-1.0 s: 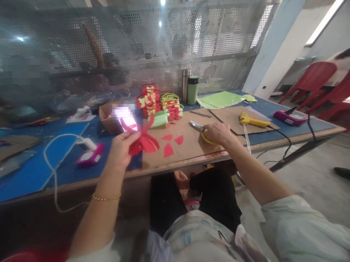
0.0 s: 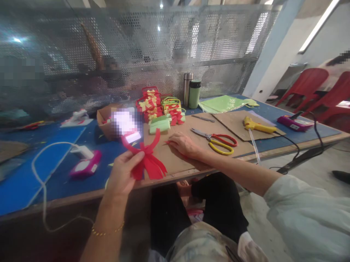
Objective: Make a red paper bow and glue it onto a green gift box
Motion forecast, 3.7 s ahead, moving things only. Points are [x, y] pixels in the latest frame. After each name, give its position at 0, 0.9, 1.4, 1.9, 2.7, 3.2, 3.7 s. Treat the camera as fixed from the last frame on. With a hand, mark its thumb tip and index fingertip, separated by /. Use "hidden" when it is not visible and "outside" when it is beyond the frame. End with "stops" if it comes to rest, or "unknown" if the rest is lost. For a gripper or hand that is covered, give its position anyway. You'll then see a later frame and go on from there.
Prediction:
red paper bow cutout: [147, 158] [130, 160] [129, 162] [128, 164] [123, 170] [117, 173] [150, 155]
red paper scraps: [170, 143] [180, 145] [180, 138] [161, 122] [121, 89] [108, 98] hidden
left hand: [149, 154]/[142, 153] [130, 154]/[120, 158] unknown
right hand: [169, 142]/[169, 145] [178, 151]/[183, 145] [180, 141]/[182, 140] [170, 135]/[169, 137] [121, 88]/[125, 95] [104, 94]/[105, 97] [192, 116]/[194, 121]

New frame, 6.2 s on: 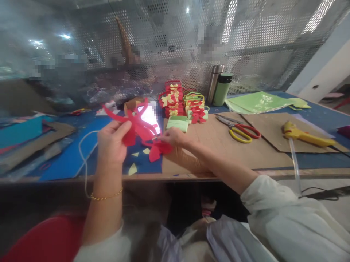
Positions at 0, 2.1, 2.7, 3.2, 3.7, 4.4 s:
red paper bow cutout: [134, 125] [212, 145] stops
yellow hot glue gun: [304, 135] [317, 128] [241, 142] [234, 145] [232, 144] [231, 144]
left hand: [135, 122]/[130, 119] [203, 144]/[207, 146] [210, 151]/[208, 150] [203, 148]/[207, 153] stops
right hand: [159, 137]/[169, 139] [314, 130]/[316, 136] [251, 145]/[250, 160] [240, 144]/[245, 160] [237, 142]/[244, 156] [237, 143]/[238, 156]

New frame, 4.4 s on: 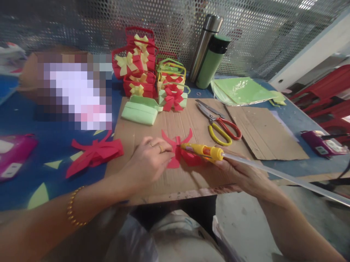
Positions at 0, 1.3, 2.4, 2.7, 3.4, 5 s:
left hand: [169, 156]/[174, 159] [168, 156]/[174, 159] [163, 133]/[164, 138] [162, 131]/[169, 120] [172, 137]/[175, 137] [170, 142]/[173, 146]
right hand: [215, 159]/[211, 170] [219, 161]/[217, 169] [222, 162]/[209, 168] [222, 170]/[208, 168] [220, 162]/[212, 169] unknown

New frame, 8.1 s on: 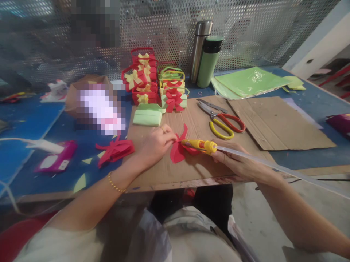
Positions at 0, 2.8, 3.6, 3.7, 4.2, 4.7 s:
red paper bow cutout: [180, 148] [177, 145] [187, 146] [186, 146] [181, 149] [184, 149]
yellow hot glue gun: [201, 146] [198, 148] [219, 150] [216, 150] [205, 152] [205, 152]
left hand: [174, 139]/[177, 142] [175, 128]/[173, 133] [184, 131]/[186, 136] [188, 128]/[187, 134] [186, 134]/[188, 135] [179, 134]/[184, 139]
right hand: [211, 152]/[208, 161] [209, 153]/[201, 158] [230, 158]/[213, 158] [228, 159]/[212, 158] [217, 159]/[206, 160] [213, 162]/[203, 158]

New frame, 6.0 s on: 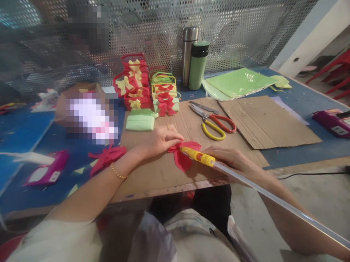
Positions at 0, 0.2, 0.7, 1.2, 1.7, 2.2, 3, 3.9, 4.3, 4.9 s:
left hand: [180, 140]/[184, 142] [180, 137]/[183, 139] [178, 139]/[183, 143] [176, 138]/[181, 143] [178, 138]/[182, 142] [178, 139]/[182, 142] [179, 140]/[182, 143] [169, 133]/[179, 134] [177, 154]/[176, 149] [175, 151]/[177, 152]
right hand: [208, 164]/[195, 159] [208, 164]/[196, 160] [207, 164]/[196, 160] [206, 166]/[197, 159] [206, 174]/[196, 159] [208, 162]/[197, 159] [206, 160]/[201, 161] [208, 158]/[209, 168] [209, 160]/[213, 170] [211, 159]/[220, 170]

